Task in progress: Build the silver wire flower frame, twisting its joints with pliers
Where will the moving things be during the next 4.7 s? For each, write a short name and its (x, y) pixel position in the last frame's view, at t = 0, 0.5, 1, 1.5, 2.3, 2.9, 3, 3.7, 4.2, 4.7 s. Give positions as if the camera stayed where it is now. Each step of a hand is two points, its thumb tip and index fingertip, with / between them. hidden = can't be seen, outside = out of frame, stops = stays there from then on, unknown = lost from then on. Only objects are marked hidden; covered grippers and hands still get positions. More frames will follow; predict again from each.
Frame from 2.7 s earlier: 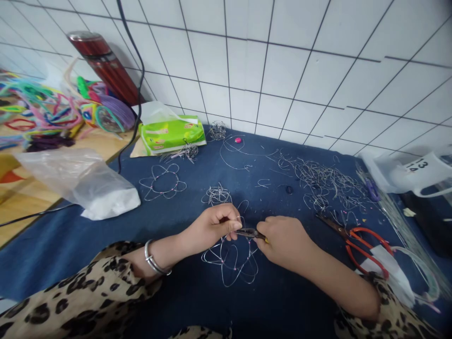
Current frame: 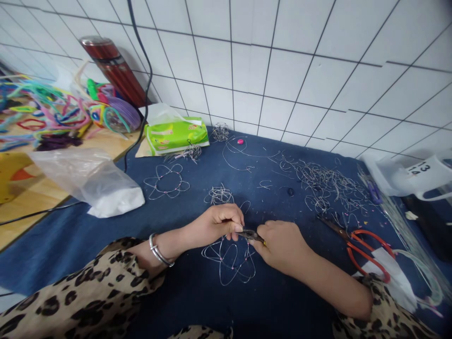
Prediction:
right hand: (253, 240)/(263, 241) (253, 240)/(263, 241) (261, 239)/(266, 241) (261, 237)/(266, 240) (262, 236)/(266, 238) (260, 238)/(265, 239) (259, 238)/(265, 240) (257, 240)/(264, 241) (254, 241)/(263, 242) (251, 243)/(262, 243)

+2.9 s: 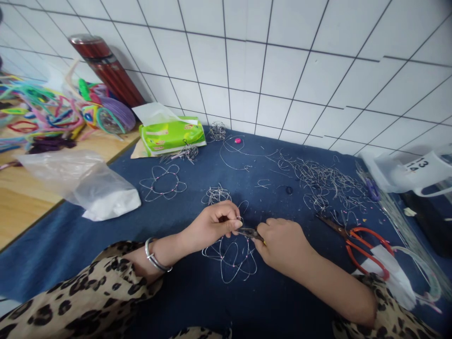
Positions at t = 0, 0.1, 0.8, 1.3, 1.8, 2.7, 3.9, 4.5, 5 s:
small metal pliers: (254, 234) (253, 234) (252, 236) (251, 236) (251, 238) (251, 237) (276, 204) (257, 219) (251, 226)
left hand: (243, 223)/(236, 230) (242, 223)/(236, 230) (242, 226)/(237, 232) (243, 226)/(237, 232) (242, 228)/(236, 233) (242, 226)/(236, 231) (237, 217)/(231, 223) stops
right hand: (258, 238)/(264, 239) (257, 238)/(264, 240) (255, 240)/(263, 241) (252, 241)/(261, 242) (250, 243)/(261, 243) (256, 240)/(260, 242) (267, 207)/(262, 200) (254, 224)/(261, 221) (249, 232)/(262, 231)

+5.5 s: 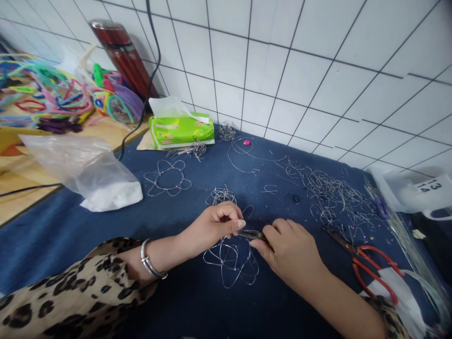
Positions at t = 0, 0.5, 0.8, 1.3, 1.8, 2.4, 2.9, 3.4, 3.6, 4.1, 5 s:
left hand: (245, 222)/(238, 231) (246, 223)/(238, 230) (246, 222)/(238, 230) (247, 223)/(239, 229) (246, 225)/(239, 231) (247, 227)/(240, 233) (247, 226)/(240, 232) (245, 225)/(248, 223) (244, 224)/(244, 221) (245, 222)/(245, 226) (241, 225)/(242, 229)
right hand: (255, 240)/(269, 241) (256, 239)/(269, 241) (256, 240)/(269, 241) (257, 239)/(270, 242) (257, 241)/(270, 244) (256, 242)/(269, 245) (257, 240)/(268, 243) (261, 234)/(271, 238) (262, 232)/(271, 237) (261, 232)/(272, 235) (261, 236)/(275, 236)

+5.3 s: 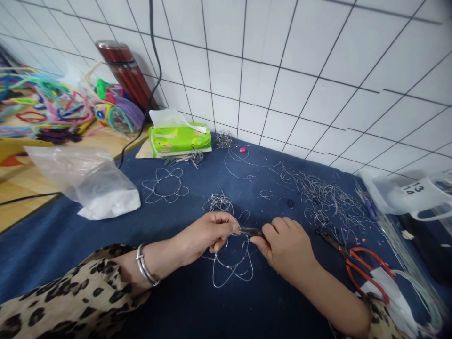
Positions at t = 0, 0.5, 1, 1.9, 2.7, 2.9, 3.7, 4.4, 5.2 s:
right hand: (255, 239)/(270, 240) (254, 239)/(268, 240) (256, 236)/(267, 246) (255, 240)/(266, 241) (257, 239)/(268, 238) (257, 240)/(268, 239) (257, 240)/(268, 228) (258, 239)/(267, 228) (259, 237)/(268, 234)

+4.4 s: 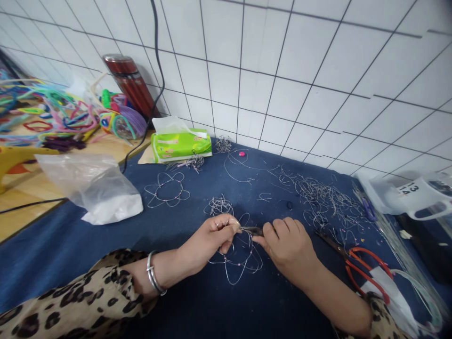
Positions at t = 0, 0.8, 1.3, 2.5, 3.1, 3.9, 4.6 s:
left hand: (238, 229)/(239, 233) (239, 229)/(240, 233) (240, 233)/(240, 239) (237, 232)/(237, 237) (240, 230)/(238, 239) (241, 229)/(241, 240) (240, 232)/(239, 242)
right hand: (258, 240)/(267, 229) (259, 238)/(268, 235) (257, 239)/(266, 245) (258, 243)/(267, 230) stops

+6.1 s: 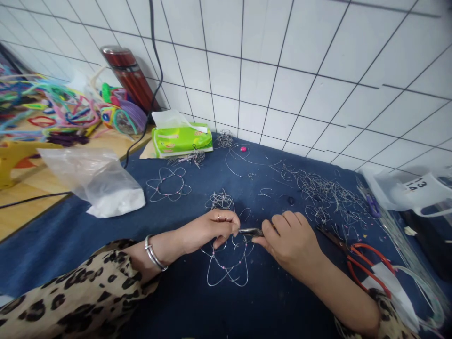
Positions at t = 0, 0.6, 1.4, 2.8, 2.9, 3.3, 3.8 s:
right hand: (258, 241)/(267, 228) (258, 244)/(263, 230) (254, 237)/(267, 245) (255, 235)/(267, 238) stops

